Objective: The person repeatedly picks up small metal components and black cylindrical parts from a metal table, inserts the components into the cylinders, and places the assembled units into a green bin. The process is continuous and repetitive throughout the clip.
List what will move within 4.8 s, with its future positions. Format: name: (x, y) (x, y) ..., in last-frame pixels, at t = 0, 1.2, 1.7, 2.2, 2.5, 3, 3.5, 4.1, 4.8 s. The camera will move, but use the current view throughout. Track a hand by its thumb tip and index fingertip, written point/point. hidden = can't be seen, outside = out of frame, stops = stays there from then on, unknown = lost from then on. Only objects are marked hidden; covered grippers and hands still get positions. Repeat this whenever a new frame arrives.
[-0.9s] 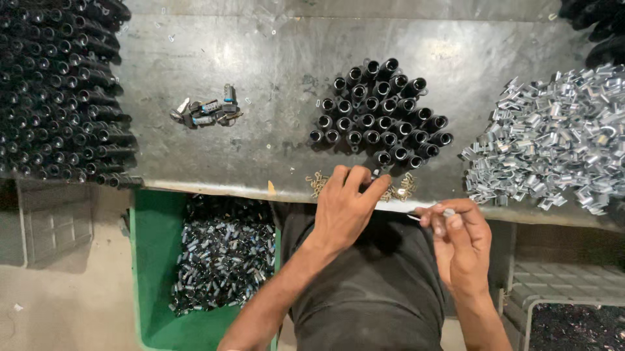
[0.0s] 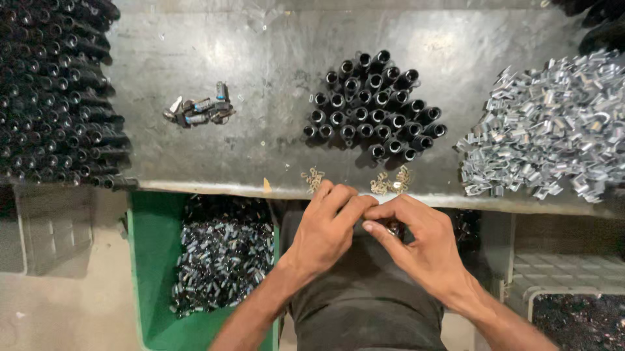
metal lock core with key: (222, 93) (257, 149) (359, 211) (397, 217) (451, 205) (380, 210) (421, 234) hidden hidden
black cylindrical housing: (378, 152) (378, 152) (378, 152) (378, 152) (395, 149) (370, 213) hidden hidden hidden
metal lock core with key: (212, 105) (212, 105) (212, 105) (212, 105) (212, 105) (212, 105) (212, 105) (224, 104) (355, 198)
left hand: (360, 217)/(372, 204) (248, 152)/(251, 141) (350, 211)/(358, 205) (383, 220)/(383, 220) (402, 163)/(394, 155) (374, 216)/(384, 199) (398, 233)/(411, 196) (227, 108)/(222, 96) (354, 208)/(357, 194)
right hand: (377, 232)/(384, 220) (374, 212)/(378, 203) (375, 209)/(379, 201) (396, 220)/(387, 208) (452, 210)/(440, 201) (391, 225)/(388, 211) (404, 236)/(421, 222) (378, 196)/(386, 173) (387, 189)/(385, 180)

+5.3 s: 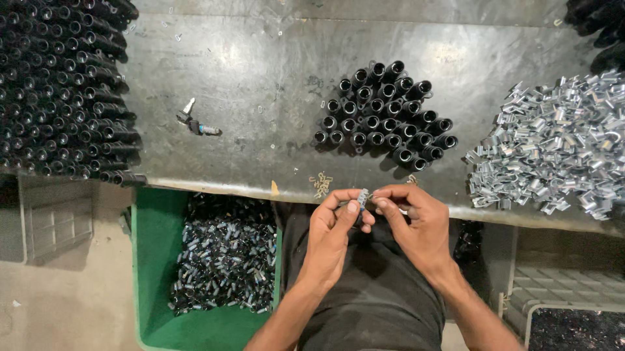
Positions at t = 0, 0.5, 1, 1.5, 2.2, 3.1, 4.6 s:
metal lock core with key: (362, 200) (369, 204) (366, 207) (384, 209) (354, 202) hidden hidden
black cylindrical housing: (319, 137) (319, 137) (319, 137) (319, 137) (343, 205) hidden hidden
metal lock core with two keys: (200, 128) (200, 128) (200, 128) (200, 128) (200, 128) (200, 128) (365, 210)
left hand: (355, 204)/(364, 197) (363, 209)/(369, 197) (354, 208)/(367, 201) (355, 198)/(343, 182) (347, 207)/(362, 190) (395, 295)/(409, 248) (348, 205)/(360, 201)
right hand: (381, 200)/(381, 191) (384, 213)/(389, 205) (388, 205)/(390, 196) (390, 208)/(375, 201) (365, 213)/(362, 199) (461, 275)/(459, 238) (374, 206)/(385, 204)

